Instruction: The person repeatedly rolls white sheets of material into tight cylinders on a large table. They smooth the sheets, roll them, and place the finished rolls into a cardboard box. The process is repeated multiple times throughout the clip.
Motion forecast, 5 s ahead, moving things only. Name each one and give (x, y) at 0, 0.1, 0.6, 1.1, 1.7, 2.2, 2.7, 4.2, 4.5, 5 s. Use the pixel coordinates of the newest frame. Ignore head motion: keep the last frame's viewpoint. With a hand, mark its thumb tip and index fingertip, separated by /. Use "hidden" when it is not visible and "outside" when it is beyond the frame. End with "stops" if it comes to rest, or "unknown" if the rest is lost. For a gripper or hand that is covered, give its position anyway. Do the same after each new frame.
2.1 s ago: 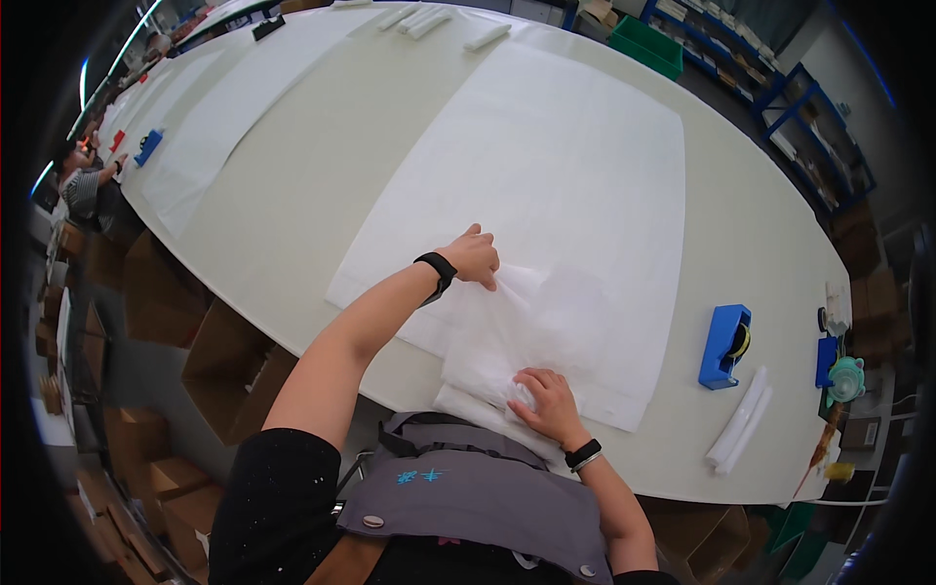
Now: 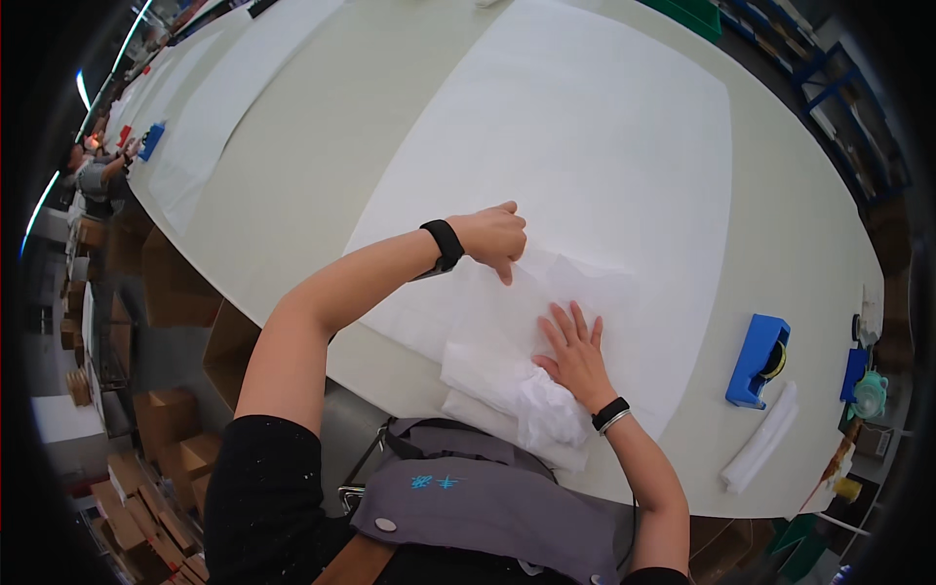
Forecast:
left hand: (504, 281)/(497, 264) (488, 268)/(478, 251) (586, 270)/(586, 256) (513, 257)/(497, 248) (494, 245)/(515, 235) (566, 260)/(547, 252) (603, 393)/(620, 367) (539, 359)/(532, 347) (492, 328)/(482, 330) (553, 381)/(555, 341)
right hand: (537, 357)/(547, 327) (538, 355)/(551, 328) (547, 343)/(560, 323) (551, 343)/(563, 313) (553, 346)/(565, 316) (552, 345)/(562, 312) (547, 345)/(553, 315) (554, 377)/(552, 356) (559, 368)/(555, 354) (575, 349)/(580, 328)

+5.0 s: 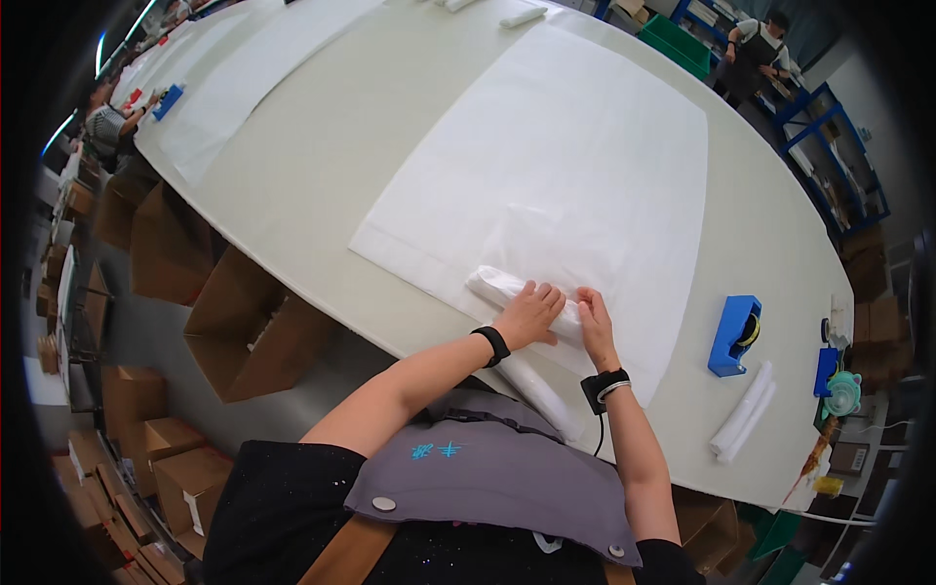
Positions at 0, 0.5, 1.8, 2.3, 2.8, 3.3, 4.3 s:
white sheet rolled into a cylinder: (532, 298) (548, 295) (536, 276) (538, 264) (546, 252) (541, 247) (565, 248)
left hand: (553, 338)/(556, 300) (526, 290)/(515, 280) (556, 295)/(556, 262) (561, 294)/(560, 263) (546, 273)/(541, 244) (555, 282)/(563, 243) (508, 223)/(515, 218)
right hand: (574, 305)/(577, 290) (559, 314)/(570, 299) (583, 265)/(581, 282) (574, 264)/(576, 266) (573, 253)/(574, 255) (576, 253)/(578, 250) (595, 289)/(591, 279)

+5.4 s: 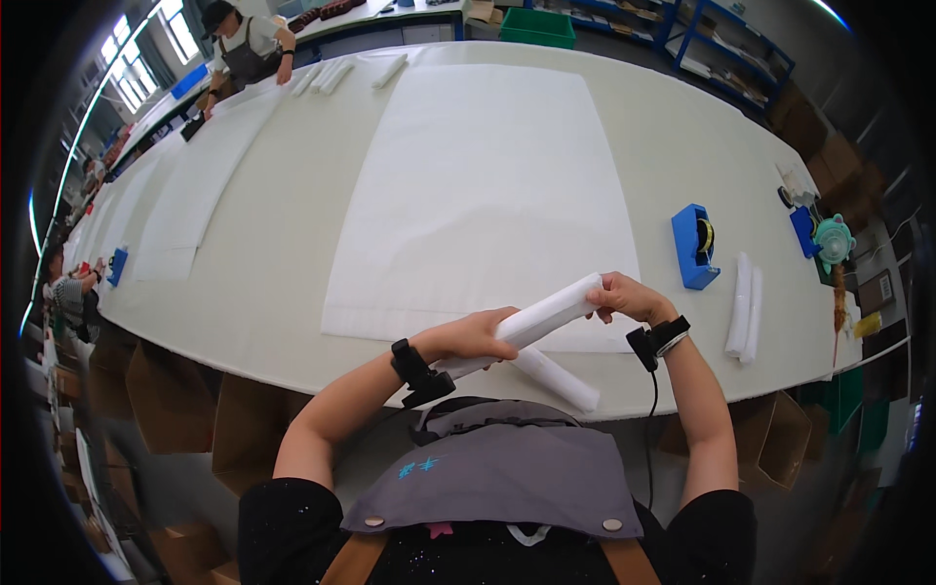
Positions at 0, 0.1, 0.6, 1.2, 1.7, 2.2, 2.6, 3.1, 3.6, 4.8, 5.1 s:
white sheet rolled into a cylinder: (529, 323) (531, 325) (573, 337) (572, 351) (514, 343) (505, 353) (510, 343) (534, 317) (532, 312) (531, 327) (530, 375)
left hand: (515, 356)/(522, 334) (526, 356)/(532, 334) (567, 342)/(572, 320) (572, 370)/(567, 365) (527, 370)/(517, 349) (514, 379)/(505, 365) (520, 370)/(510, 355) (548, 337)/(539, 330) (546, 334)/(534, 317) (515, 367)/(514, 346) (468, 370)/(466, 361)
right hand: (582, 295)/(575, 300) (588, 284)/(578, 284) (621, 296)/(622, 286) (610, 305)/(612, 295) (722, 278)/(717, 276) (699, 255)/(699, 260) (707, 269)/(715, 268) (703, 290)/(712, 290) (555, 321)/(563, 308) (539, 345)/(551, 274) (585, 397)/(578, 365)

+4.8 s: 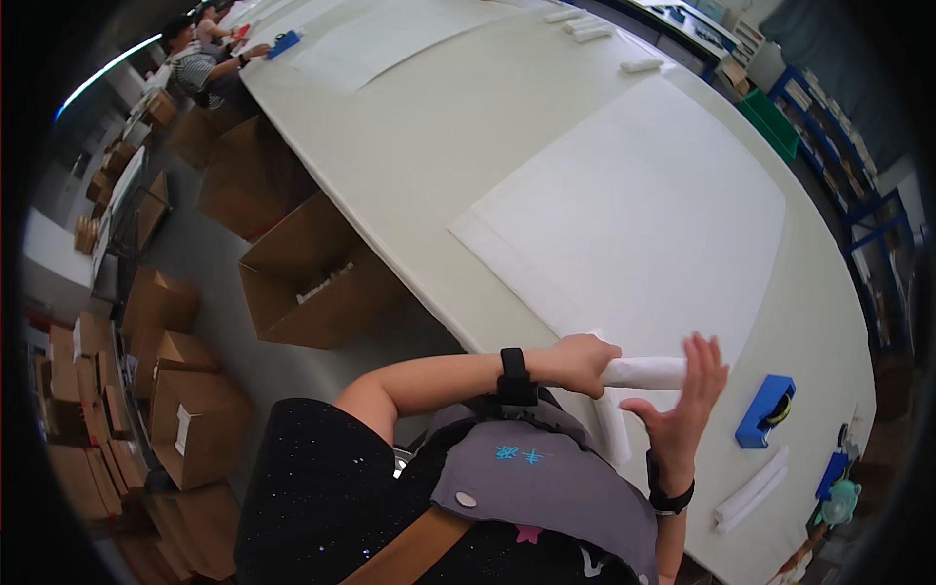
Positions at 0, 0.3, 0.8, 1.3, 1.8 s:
white sheet rolled into a cylinder: (632, 373) (593, 407) (693, 432) (753, 520) (757, 502)
single white roll: (610, 412) (610, 412) (607, 405) (598, 404) (586, 393)
left hand: (595, 393)/(605, 376) (552, 362)/(557, 354) (576, 377)/(612, 362) (547, 388)/(577, 367) (533, 378)/(561, 347)
right hand: (638, 397)/(691, 352) (613, 457)/(631, 429) (670, 453)/(688, 434) (728, 524)/(747, 528) (738, 514)/(752, 517)

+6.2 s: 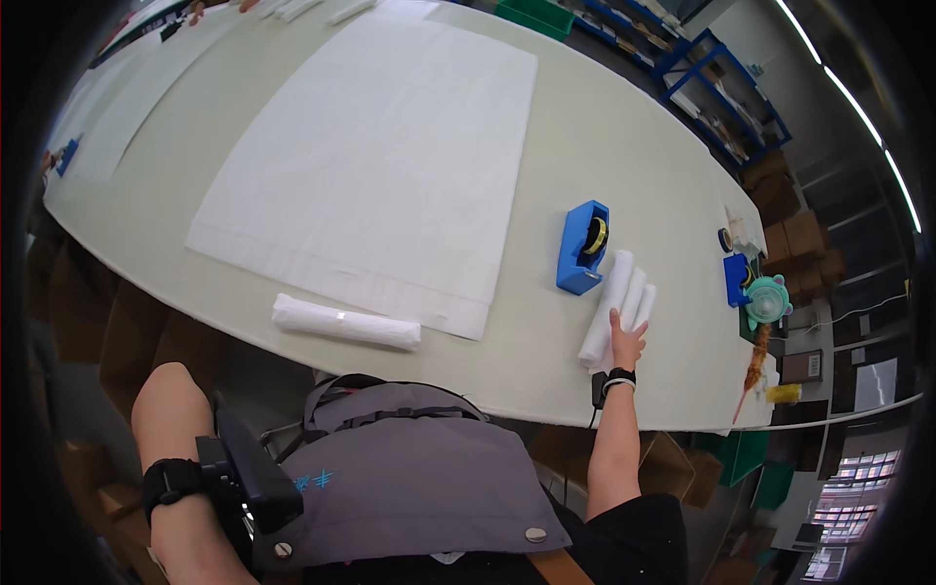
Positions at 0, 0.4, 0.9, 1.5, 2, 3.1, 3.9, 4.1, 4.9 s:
white sheet rolled into a cylinder: (641, 316) (645, 286) (644, 290) (642, 301) (195, 283) (185, 318) (204, 309) (204, 309) hidden
pair of white rolls: (614, 307) (619, 293) (617, 292) (612, 289) (191, 290) (185, 328) (199, 322) (199, 322) hidden
right hand: (608, 313)/(646, 323) (599, 295)/(620, 299) (604, 294)/(609, 297) (610, 340)/(590, 306) (194, 349)/(189, 286) (125, 219)/(131, 195) (139, 225)/(138, 205) (138, 237)/(138, 215) (340, 334)/(352, 319)

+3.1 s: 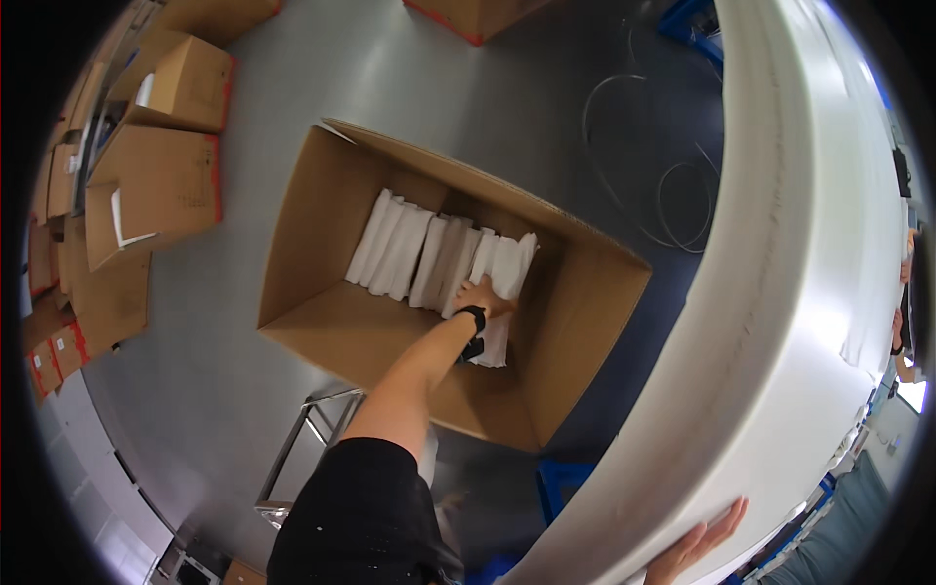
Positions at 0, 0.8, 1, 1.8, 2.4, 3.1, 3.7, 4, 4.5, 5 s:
left hand: (512, 305)/(480, 276) (409, 317)/(408, 307) (407, 294)/(407, 266) outside outside outside outside outside outside outside
right hand: (703, 522)/(740, 500) (682, 503)/(721, 485) (664, 491)/(707, 477) outside outside outside outside outside outside outside

